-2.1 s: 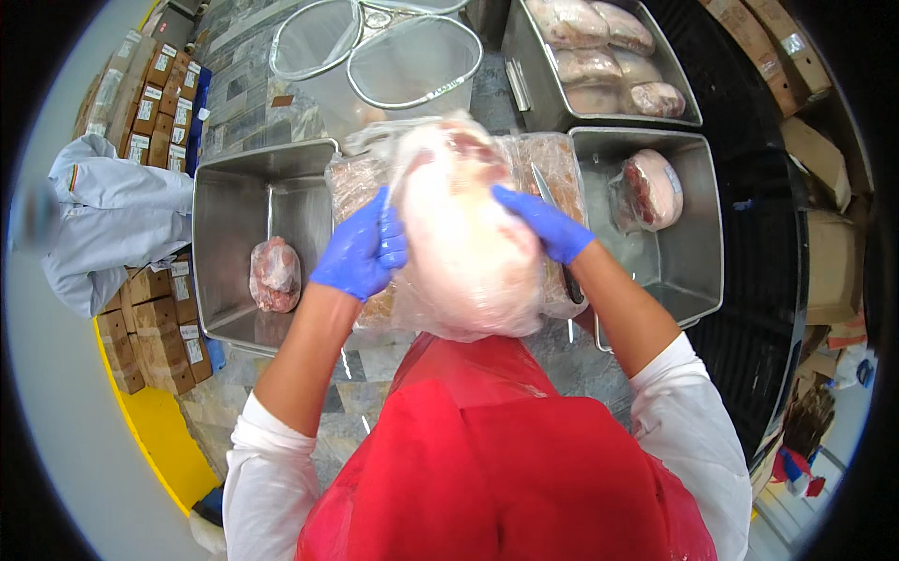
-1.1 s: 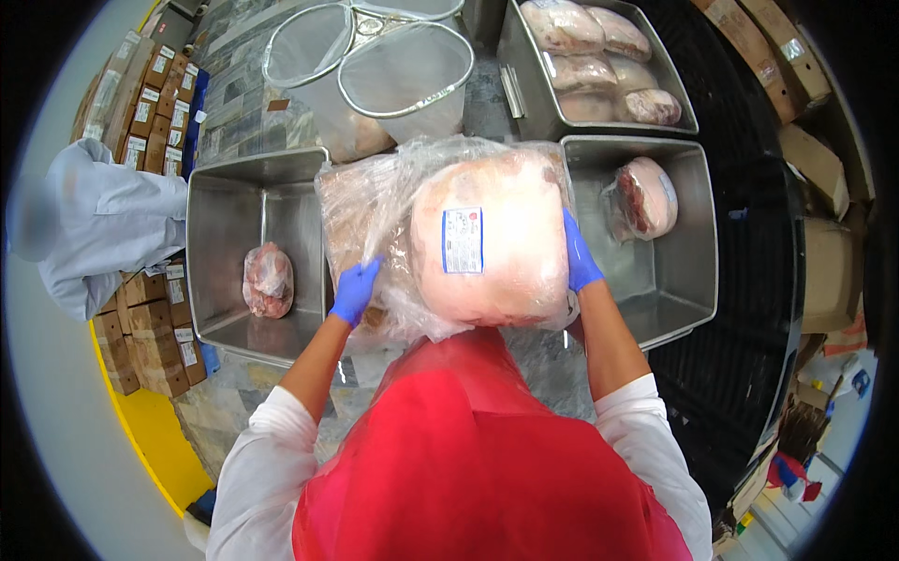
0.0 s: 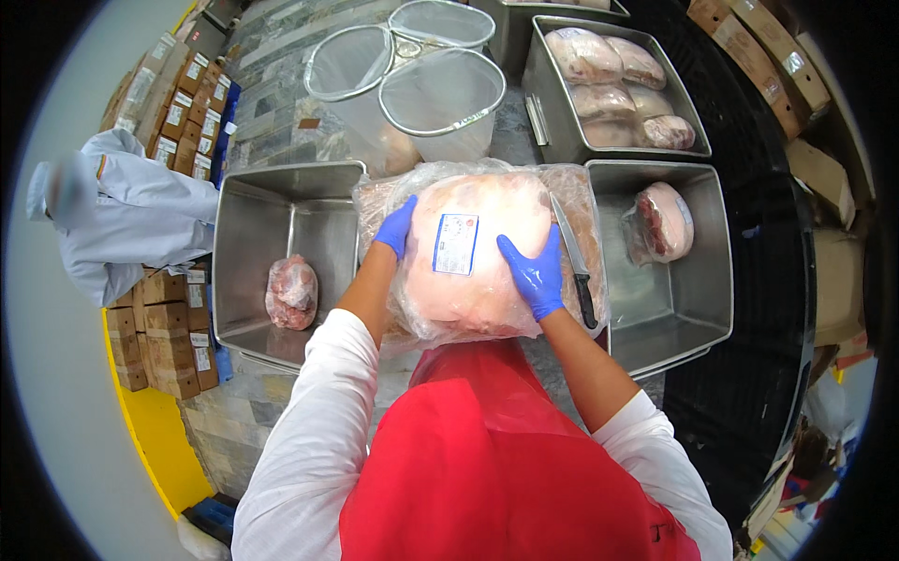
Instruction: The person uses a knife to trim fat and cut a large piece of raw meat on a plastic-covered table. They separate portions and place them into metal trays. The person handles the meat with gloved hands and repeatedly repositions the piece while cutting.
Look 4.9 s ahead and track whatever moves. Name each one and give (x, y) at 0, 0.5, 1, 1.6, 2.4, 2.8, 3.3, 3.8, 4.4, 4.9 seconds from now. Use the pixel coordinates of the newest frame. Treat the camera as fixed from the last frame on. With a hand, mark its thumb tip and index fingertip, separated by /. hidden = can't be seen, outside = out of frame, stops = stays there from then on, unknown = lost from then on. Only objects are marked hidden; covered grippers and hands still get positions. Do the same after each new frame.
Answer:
large cut of raw pork: (475, 252) (488, 265) (498, 247) (516, 244) (564, 240) (516, 239) (523, 244) (517, 238) (516, 239) (498, 243)
clear plastic meat wrapper: (428, 259) (443, 271) (465, 271) (470, 277) (504, 266) (384, 283) (434, 272) (440, 282) (441, 279) (448, 292)
left hand: (416, 202)/(428, 207) (418, 236)/(433, 232) (437, 208)/(450, 204) (443, 248)/(451, 256) (477, 251)/(480, 257) (277, 302)/(292, 290) (419, 280)/(410, 253) (424, 264)/(396, 250) (394, 280)/(387, 290) (401, 287)/(388, 287)
right hand: (503, 245)/(554, 228) (553, 238)/(542, 232) (550, 223)/(545, 218) (549, 229)/(537, 219) (616, 226)/(600, 224) (595, 217)/(587, 209) (424, 275)/(412, 270) (515, 280)/(516, 260) (531, 231)/(534, 213) (548, 259)/(550, 252)

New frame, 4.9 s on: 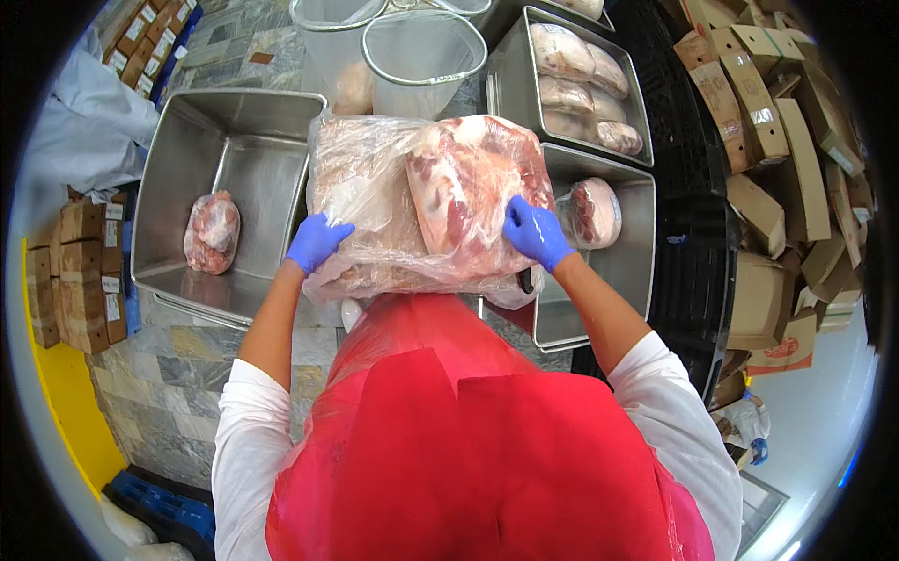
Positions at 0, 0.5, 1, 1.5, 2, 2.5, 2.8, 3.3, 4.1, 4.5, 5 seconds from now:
large cut of raw pork: (475, 194) (475, 194) (475, 194) (475, 194) (481, 186) (477, 194) (481, 193) (386, 221) (502, 198) (489, 205) (447, 210)
clear plastic meat wrapper: (400, 238) (403, 244) (410, 237) (399, 195) (405, 217) (399, 233) (410, 225) (336, 222) (398, 228) (394, 222) (347, 246)
left hand: (350, 228)/(334, 227) (357, 233)/(346, 236) (375, 249)/(357, 245) (350, 248)/(332, 253) (375, 206)/(339, 186) (374, 219)/(366, 217) (377, 194)/(386, 188) (290, 186)/(305, 188) (357, 200)/(363, 200) (399, 198)/(396, 195) (331, 226)/(341, 230)
right hand: (506, 222)/(508, 217) (511, 271)/(511, 266) (502, 202)/(509, 202) (449, 53)/(448, 36) (529, 241)/(530, 238) (547, 238)/(559, 223) (533, 203)/(542, 196) (435, 225)/(447, 220) (548, 189)/(530, 182) (544, 208)/(523, 201) (503, 202)/(476, 198)

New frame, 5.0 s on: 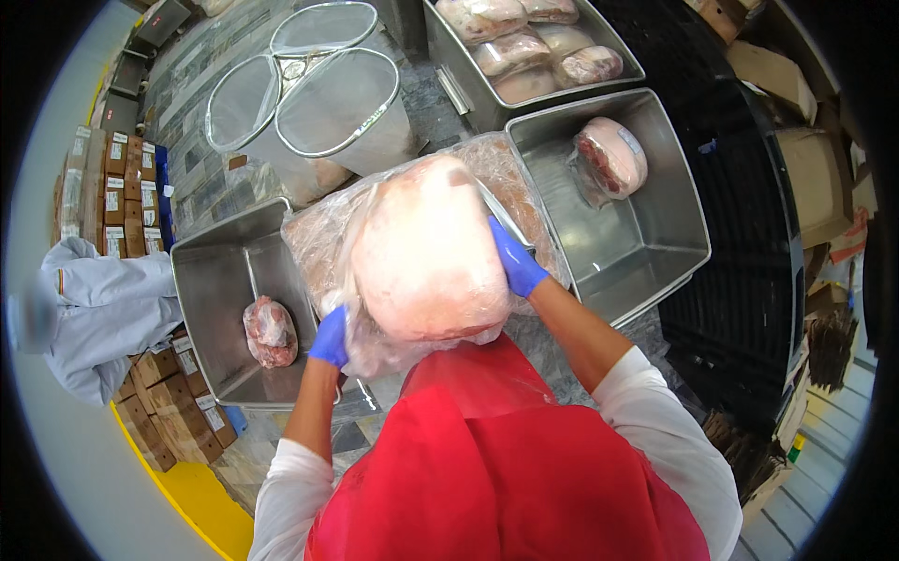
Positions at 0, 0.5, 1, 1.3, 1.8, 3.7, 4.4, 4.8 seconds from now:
large cut of raw pork: (430, 252) (405, 283) (437, 264) (501, 226) (450, 234) (423, 248) stops
clear plastic meat wrapper: (368, 316) (346, 323) (401, 263) (407, 231) (322, 321) (361, 294) (410, 328) (420, 319)
left hand: (346, 306)/(357, 303) (340, 320)/(354, 311) (393, 273)/(403, 266) (315, 181)/(338, 176) (229, 352)/(233, 333) (306, 267)/(317, 259) (366, 297)/(378, 289) (390, 271)/(397, 262)
right hand: (481, 218)/(456, 223) (451, 258)/(460, 260) (489, 213)/(468, 224) (544, 188)/(515, 189) (522, 194)/(497, 198) (414, 312)/(394, 305) (503, 360)/(510, 357) (433, 235)/(434, 225)

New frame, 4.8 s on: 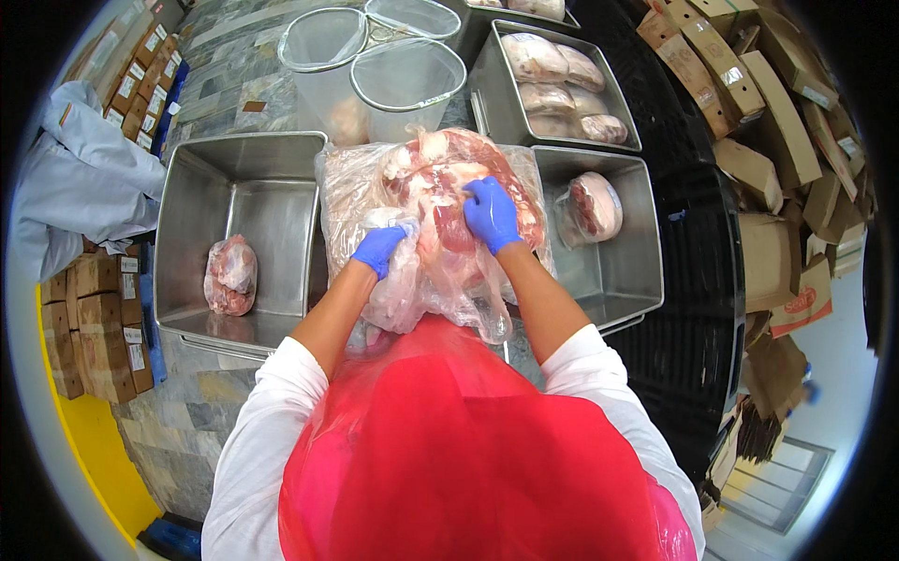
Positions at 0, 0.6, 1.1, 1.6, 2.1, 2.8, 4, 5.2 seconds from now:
large cut of raw pork: (461, 203) (461, 203) (440, 204) (452, 212) (408, 220) (472, 207) (442, 230) (470, 202)
clear plastic meat wrapper: (424, 273) (393, 276) (377, 270) (403, 295) (352, 266) (376, 253) (365, 295) (412, 251)
left hand: (408, 225)/(414, 220) (333, 233)/(339, 229) (341, 217)/(341, 217) (392, 265)/(396, 264) (360, 235)/(361, 239) (370, 227)/(373, 227) (367, 253)/(377, 251) (391, 193)/(404, 197)
right hand: (467, 196)/(468, 189) (554, 242)/(553, 243) (484, 205)/(506, 176) (496, 184)/(501, 186) (451, 208)/(436, 208) (531, 201)/(511, 206) (489, 214)/(487, 208) (446, 215)/(486, 150)

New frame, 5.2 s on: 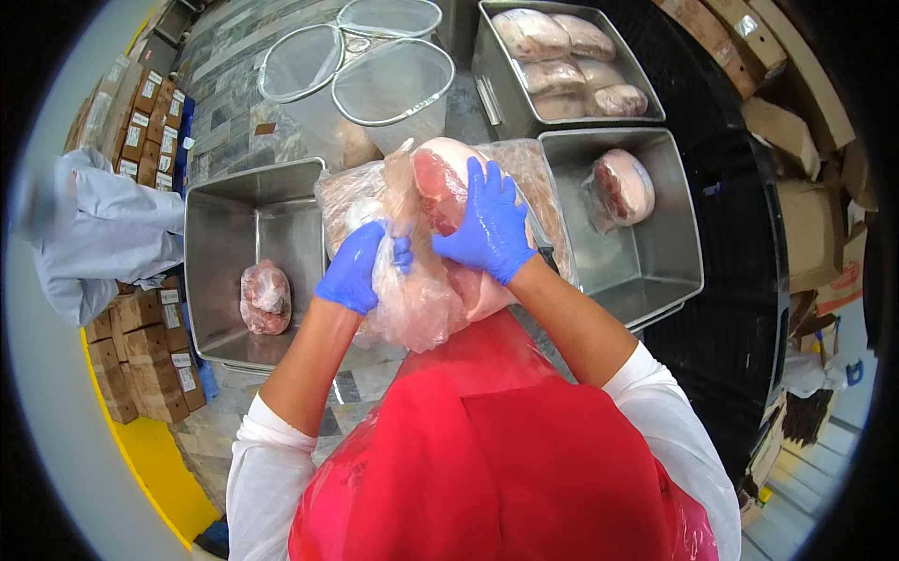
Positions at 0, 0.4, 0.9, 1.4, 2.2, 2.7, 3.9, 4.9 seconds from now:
large cut of raw pork: (464, 224) (508, 209) (533, 209) (485, 235) (475, 224) (475, 236) (478, 230) (478, 228)
clear plastic meat wrapper: (410, 280) (414, 280) (440, 270) (436, 253) (439, 259) (445, 212) (397, 234) (403, 275)
left hand: (382, 223)/(397, 225) (371, 254)/(378, 255) (454, 222)/(462, 208) (436, 205)/(435, 196) (466, 264)/(472, 227) (480, 149)/(484, 132) (405, 201)/(400, 193) (407, 260)/(411, 241)
right hand: (444, 237)/(480, 160) (514, 201)/(540, 162) (582, 184)/(578, 174) (531, 216)/(536, 217) (509, 196)/(502, 197) (483, 227)/(487, 217) (435, 289)/(445, 284) (379, 228)/(375, 220)

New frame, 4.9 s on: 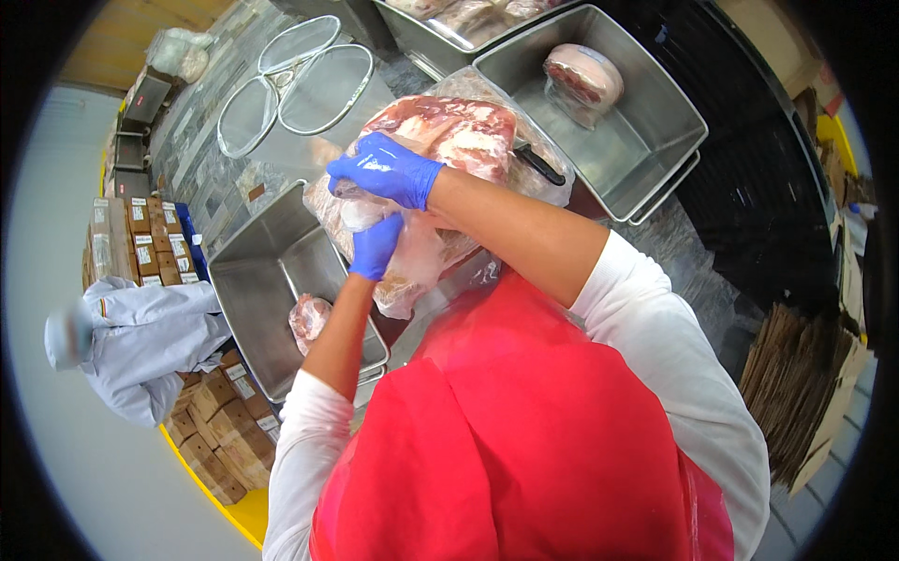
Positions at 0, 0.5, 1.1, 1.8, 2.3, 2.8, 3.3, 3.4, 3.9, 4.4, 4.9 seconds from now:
clear plastic meat wrapper: (391, 224) (383, 166) (372, 167) (389, 173) (396, 174) (401, 177) (409, 177) (406, 178) (408, 179) (406, 183) (407, 188)
black-handled knife: (531, 158) (531, 158) (531, 158) (539, 171) (559, 179) (534, 128) (495, 80) (502, 92) (539, 164) (482, 105) (536, 155)
left hand: (394, 214)/(391, 198) (349, 120)/(349, 114) (398, 171)/(385, 149) (377, 141)/(371, 141) (404, 138)/(396, 128) (398, 131)/(395, 129) (411, 135)/(396, 123) (406, 137)/(390, 127) (401, 128)/(398, 127) stops
right hand: (341, 188)/(338, 186) (472, 209)/(458, 168) (393, 154)/(399, 157) (539, 186)/(553, 175) (571, 205)/(580, 198) (585, 142)/(569, 123) (525, 52)/(514, 57) (533, 70)/(524, 73) (572, 205)/(560, 174) (524, 86)/(520, 83) (579, 190)/(555, 158)

